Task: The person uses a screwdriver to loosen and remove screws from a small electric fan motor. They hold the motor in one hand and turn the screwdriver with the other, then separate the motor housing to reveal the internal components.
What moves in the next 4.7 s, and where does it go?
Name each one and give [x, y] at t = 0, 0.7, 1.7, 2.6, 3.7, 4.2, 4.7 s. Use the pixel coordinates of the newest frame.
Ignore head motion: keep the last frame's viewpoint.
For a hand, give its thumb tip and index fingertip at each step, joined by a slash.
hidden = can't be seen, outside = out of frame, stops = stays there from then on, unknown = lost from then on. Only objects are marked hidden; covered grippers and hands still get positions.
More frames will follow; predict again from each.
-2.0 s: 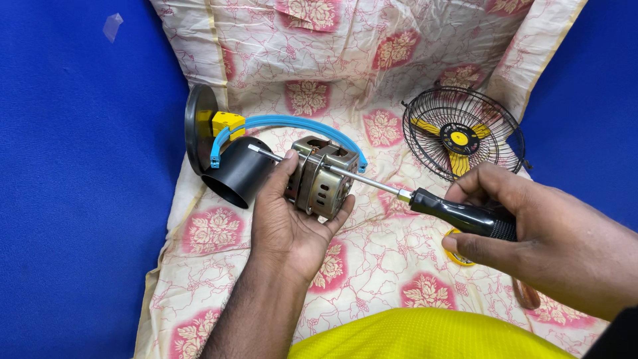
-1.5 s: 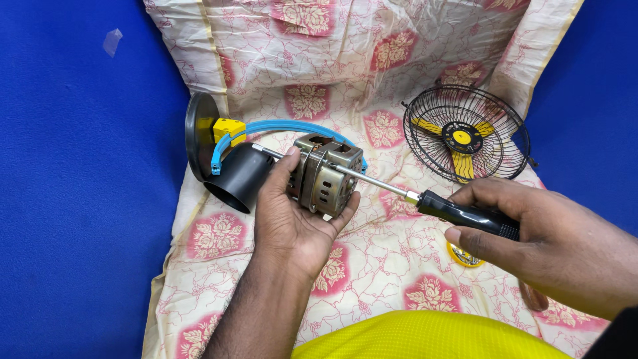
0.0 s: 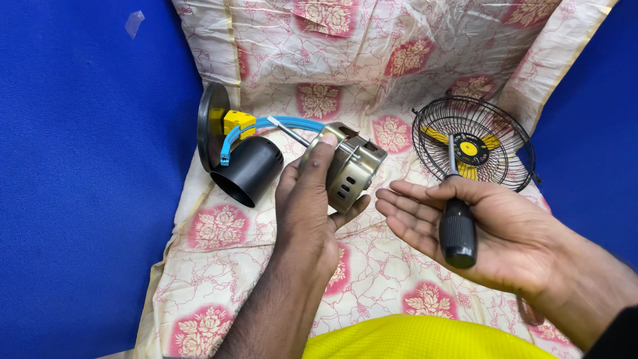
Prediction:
metal fan motor: [346, 168] [369, 150] [396, 175] [372, 215] [366, 188] [374, 158] [385, 152]
black-handled screwdriver: [456, 199] [436, 196] [430, 202] [492, 241] [453, 185] [421, 183] [432, 177]
left hand: [324, 143]/[323, 156] [403, 167]/[343, 127] [403, 202]/[387, 151] [346, 179]/[365, 196] [347, 149]/[356, 167] [352, 134]/[347, 146] [355, 134]/[360, 140]
right hand: [431, 189]/[389, 184] [418, 176]/[401, 173] [412, 184]/[400, 192] [472, 235]/[462, 236] [427, 187]/[412, 181] [402, 167]/[396, 164] [417, 140]/[405, 156]

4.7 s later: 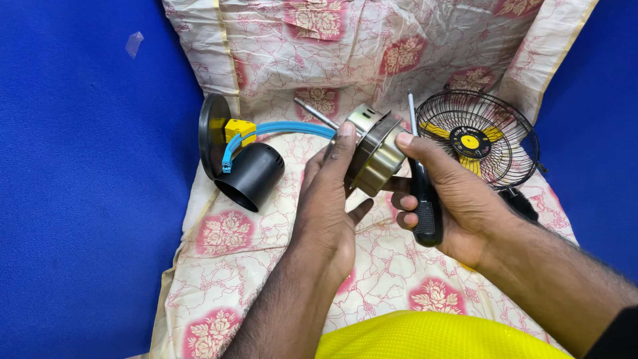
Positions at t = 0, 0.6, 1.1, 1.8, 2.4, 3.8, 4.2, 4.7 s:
metal fan motor: [371, 151] [329, 172] [335, 175] [333, 172] [336, 177] [348, 204] [352, 209] [353, 210]
black-handled screwdriver: [419, 173] [424, 210] [420, 212] [417, 215] [419, 212] [426, 205] stops
left hand: [340, 136]/[347, 141] [288, 145]/[316, 145] [302, 145]/[322, 149] [304, 140]/[315, 145] [307, 145]/[320, 150] [312, 174]/[339, 177] [317, 180]/[345, 185] [317, 180]/[346, 184]
right hand: [400, 137]/[392, 154] [454, 219]/[421, 195] [454, 210]/[451, 234] [437, 211]/[423, 245] [421, 233]/[411, 201] [461, 236]/[459, 214] [461, 228]/[459, 202] [463, 215]/[459, 212]

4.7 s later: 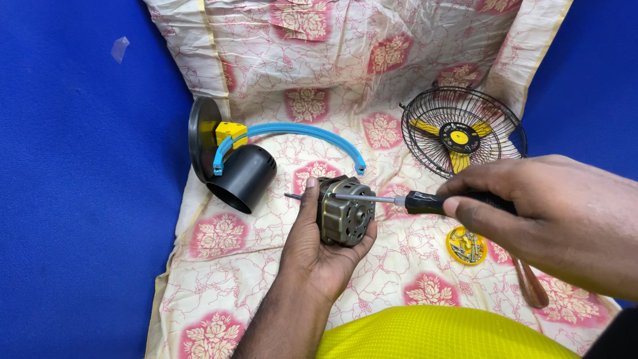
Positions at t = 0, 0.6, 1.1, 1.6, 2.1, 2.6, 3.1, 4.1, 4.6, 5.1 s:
metal fan motor: [345, 210] [344, 211] [342, 211] [343, 211] [343, 208] [340, 205] [338, 205] [336, 203] [336, 203] [331, 206]
black-handled screwdriver: [420, 203] [415, 199] [412, 197] [412, 197] [413, 195] [412, 189] [415, 192] [414, 197] [413, 192] [407, 192]
left hand: [308, 182]/[338, 185] [308, 183]/[335, 187] [305, 185]/[331, 187] [307, 184]/[333, 187] [306, 183]/[332, 186] [304, 180]/[330, 179] [305, 178]/[328, 180] [303, 178]/[322, 180] [302, 178]/[323, 180] [299, 182]/[316, 182]
right hand: [453, 213]/[450, 210] [454, 209]/[456, 194] [460, 206]/[460, 190] [454, 218]/[442, 192] [450, 218]/[435, 187] [447, 216]/[435, 175] [452, 216]/[444, 180] [456, 213]/[449, 192] stops

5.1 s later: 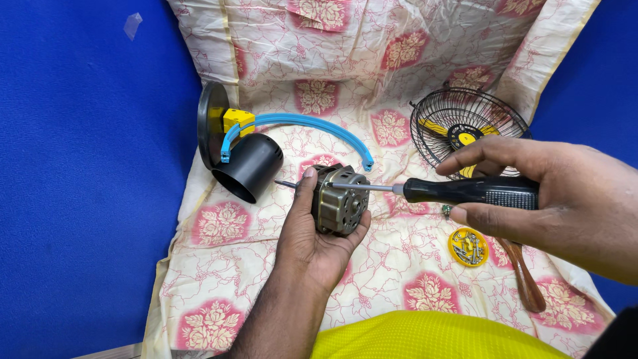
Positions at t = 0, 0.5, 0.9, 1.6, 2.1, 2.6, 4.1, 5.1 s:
right hand: [469, 217]/[460, 187] [469, 219]/[459, 188] [467, 215]/[456, 186] [462, 197]/[451, 191] [465, 197]/[448, 194] [460, 193]/[442, 188] [469, 187]/[455, 183] [458, 176]/[470, 201]

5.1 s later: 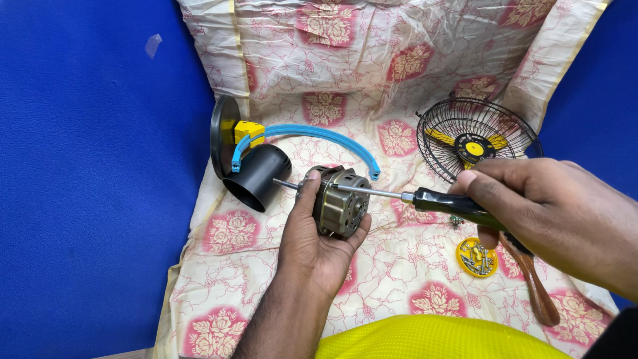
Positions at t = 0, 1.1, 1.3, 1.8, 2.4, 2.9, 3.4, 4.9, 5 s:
black-handled screwdriver: [429, 199] [428, 193] [427, 189] [427, 191] [430, 196] [429, 195] [429, 194] [424, 191] [424, 187]
right hand: [463, 186]/[475, 210] [466, 196]/[456, 174] [476, 209]/[468, 166] [480, 215]/[470, 176] [467, 196]/[454, 182] [469, 195]/[455, 182] [472, 195]/[458, 182] [472, 207]/[461, 183] [481, 215]/[469, 179]

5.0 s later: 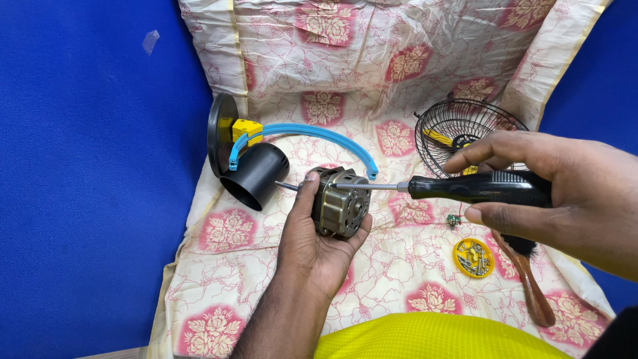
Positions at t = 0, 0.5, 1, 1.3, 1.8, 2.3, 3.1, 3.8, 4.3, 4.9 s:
right hand: [480, 216]/[469, 180] [476, 221]/[465, 185] [475, 218]/[460, 185] [472, 221]/[461, 189] [462, 215]/[457, 185] [468, 221]/[456, 184] [460, 191]/[451, 190] [473, 223]/[462, 181] [479, 218]/[468, 183] [470, 217]/[461, 194]

